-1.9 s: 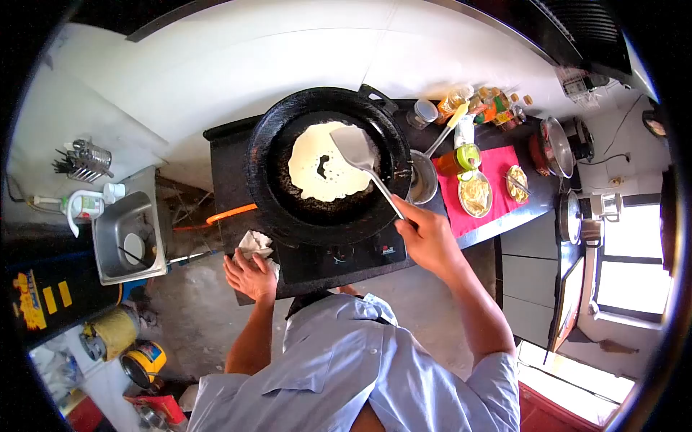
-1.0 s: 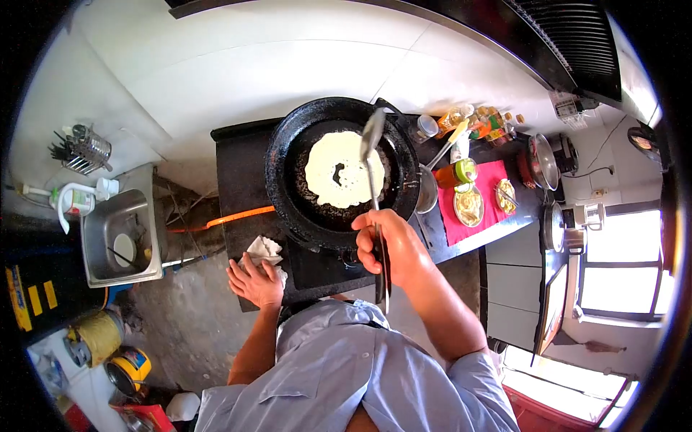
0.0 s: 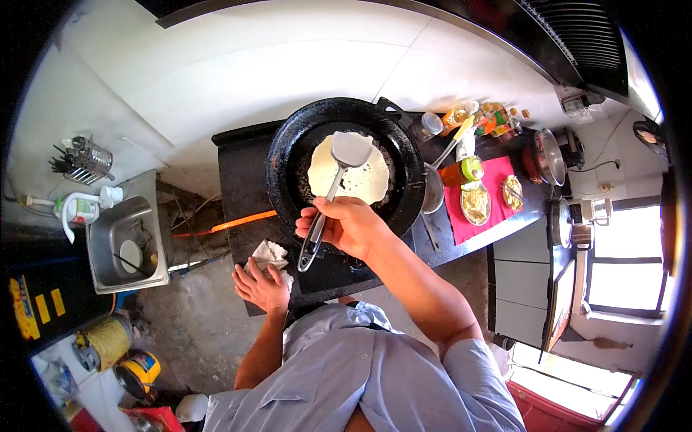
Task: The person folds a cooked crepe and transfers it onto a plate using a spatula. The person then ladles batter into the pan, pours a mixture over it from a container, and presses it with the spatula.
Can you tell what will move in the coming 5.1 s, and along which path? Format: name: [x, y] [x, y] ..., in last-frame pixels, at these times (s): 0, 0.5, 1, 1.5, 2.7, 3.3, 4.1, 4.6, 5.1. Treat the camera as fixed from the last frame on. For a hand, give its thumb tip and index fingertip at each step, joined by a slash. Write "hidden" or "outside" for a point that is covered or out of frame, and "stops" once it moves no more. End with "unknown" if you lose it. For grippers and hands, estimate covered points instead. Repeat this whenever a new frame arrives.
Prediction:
metal spatula with black grip: [334, 186] [328, 184] [311, 203] [316, 230] [411, 251] [399, 203] [387, 217] [418, 209] [430, 193]
right hand: [320, 197]/[313, 206] [311, 193]/[306, 201] [294, 221]/[289, 236] [302, 254]/[300, 262] [422, 277]/[417, 281] [405, 219]/[411, 230] [408, 235]/[415, 240] [450, 224]/[453, 225] [462, 207]/[466, 214]

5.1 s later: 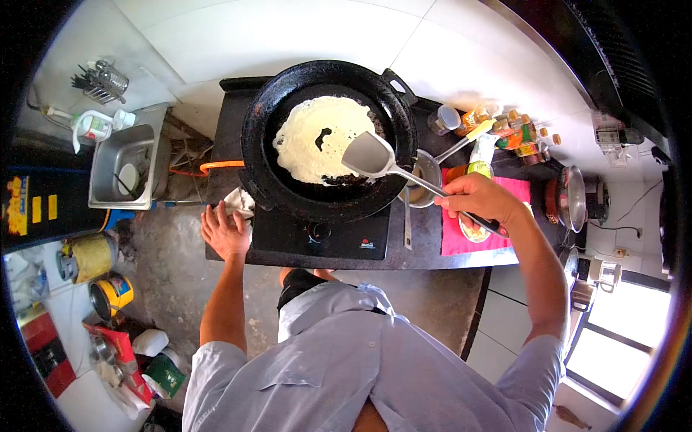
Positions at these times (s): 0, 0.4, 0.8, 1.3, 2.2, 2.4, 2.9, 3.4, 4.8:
metal spatula with black grip: [409, 176] [395, 167] [382, 205] [372, 165] [334, 235] [319, 239] [325, 238] [331, 184] [265, 164]
metal ladle: [408, 205] [408, 205] [408, 205] [408, 205] [408, 205] [408, 205] [408, 205] [408, 205] [450, 191]
left hand: [235, 213]/[220, 201] [235, 213]/[221, 201] [235, 212]/[221, 202] [236, 213]/[220, 202] [237, 213]/[222, 201] [238, 217]/[222, 201] [246, 241]/[246, 231] [338, 273]/[331, 272] [261, 242]/[257, 242]
right hand: [442, 202]/[447, 212] [408, 193]/[412, 208] [387, 233]/[386, 244] [372, 184]/[371, 195] [327, 259]/[323, 273] [314, 265]/[310, 278] [325, 266]/[324, 279] [377, 224]/[378, 222] [445, 253]/[437, 235]

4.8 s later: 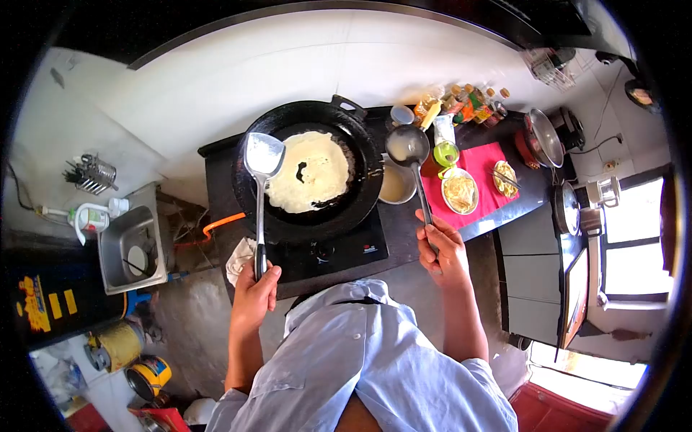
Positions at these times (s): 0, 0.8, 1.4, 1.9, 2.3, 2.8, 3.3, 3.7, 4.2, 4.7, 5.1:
metal spatula with black grip: [261, 205] [254, 216] [259, 219] [268, 219] [282, 220] [289, 223] [277, 237] [282, 244] [299, 243] [280, 243] [262, 221]
metal ladle: [416, 175] [324, 172] [325, 174] [394, 173] [411, 208] [400, 202] stops
oil jug with green lid: [442, 157] [442, 157] [442, 157] [442, 157] [442, 157] [442, 157] [442, 157] [440, 157] [440, 158] [446, 165] [462, 177]
left hand: [277, 268]/[273, 270] [268, 275]/[263, 280] [276, 276]/[269, 282] [283, 275]/[282, 279] [292, 273]/[293, 280] [306, 282]/[306, 287] [305, 300]/[305, 302] [313, 305]/[311, 307] [325, 301]/[322, 305] [309, 303]/[308, 305] [282, 283]/[282, 286]
right hand: [430, 226]/[419, 214] [351, 226]/[344, 203] [353, 229]/[346, 205] [411, 218]/[396, 209] [421, 229]/[412, 228] [407, 214]/[400, 220] [455, 165]/[454, 171] [455, 160]/[445, 170] [455, 162]/[444, 171] [464, 168]/[457, 179] [495, 174]/[488, 191]

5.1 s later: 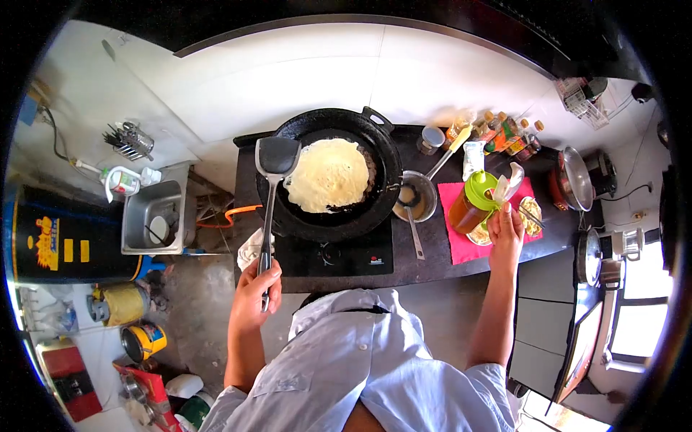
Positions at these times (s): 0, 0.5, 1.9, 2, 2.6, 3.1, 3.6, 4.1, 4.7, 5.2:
metal spatula with black grip: [269, 210] [258, 196] [254, 196] [254, 196] [259, 198] [270, 198] [285, 204] [273, 218] [249, 233] [248, 222]
oil jug with green lid: [476, 202] [421, 222] [385, 181] [385, 180] [384, 160] [455, 178] [475, 190] [435, 178] [343, 180] [390, 141]
left hand: [275, 270]/[276, 273] [256, 252]/[256, 256] [255, 250]/[254, 252] [255, 250]/[254, 252] [257, 254]/[257, 257] [267, 254]/[267, 259] [286, 263]/[287, 267] [285, 279]/[285, 282] [268, 287]/[269, 289] [263, 281]/[264, 284]
right hand: [508, 203]/[499, 220] [469, 229]/[455, 250] [381, 145]/[399, 171] [381, 143]/[398, 169] [403, 122]/[406, 152] [496, 165]/[490, 191] [504, 186]/[497, 201] [449, 156]/[455, 178] [323, 157]/[348, 167] [439, 123]/[430, 136]

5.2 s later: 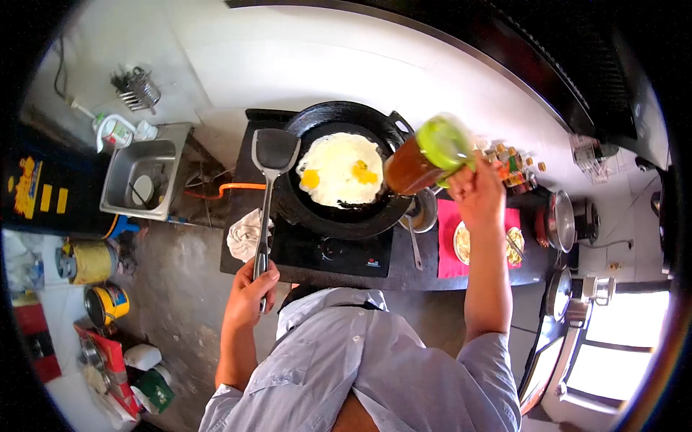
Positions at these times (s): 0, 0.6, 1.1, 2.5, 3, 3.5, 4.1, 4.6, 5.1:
metal spatula with black grip: [267, 205] [330, 201] [338, 203] [354, 209] [388, 204] [404, 202] [393, 205] [393, 200] [362, 238]
oil jug with green lid: [427, 156] [472, 202] [461, 206] stops
left hand: [274, 271]/[273, 274] [326, 262]/[323, 265] [346, 262]/[341, 269] [265, 222]/[262, 203] stops
right hand: [480, 153]/[469, 162] [479, 209]/[474, 218] [465, 228]/[470, 227] [378, 246]/[382, 231] [422, 240]/[422, 227] [435, 232]/[434, 219] [412, 244]/[416, 234] [411, 236]/[411, 234] [374, 281]/[377, 275]

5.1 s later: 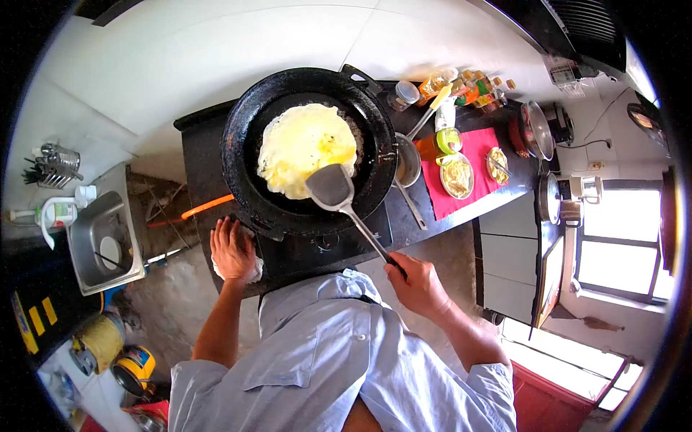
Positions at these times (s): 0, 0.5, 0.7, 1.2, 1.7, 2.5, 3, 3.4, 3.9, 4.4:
metal spatula with black grip: [360, 225] [403, 136] [397, 116] [327, 92] [300, 63] [378, 139] [356, 150] [346, 221] [320, 193] [250, 222]
left hand: [244, 236]/[236, 220] [245, 238]/[236, 223] [244, 237]/[235, 222] [242, 236]/[234, 220] [241, 237]/[233, 221] [243, 236]/[235, 220] [244, 238]/[235, 223] [245, 238]/[236, 221] [246, 240]/[235, 222] [259, 240]/[243, 225]
right hand: [390, 268]/[389, 259] [474, 144]/[462, 133] [446, 89]/[427, 87] [354, 48]/[340, 61] [329, 21]/[321, 29] [421, 157]/[416, 149] [386, 188]/[385, 179] [350, 265]/[348, 266] [299, 212]/[296, 224] [206, 239]/[207, 250]

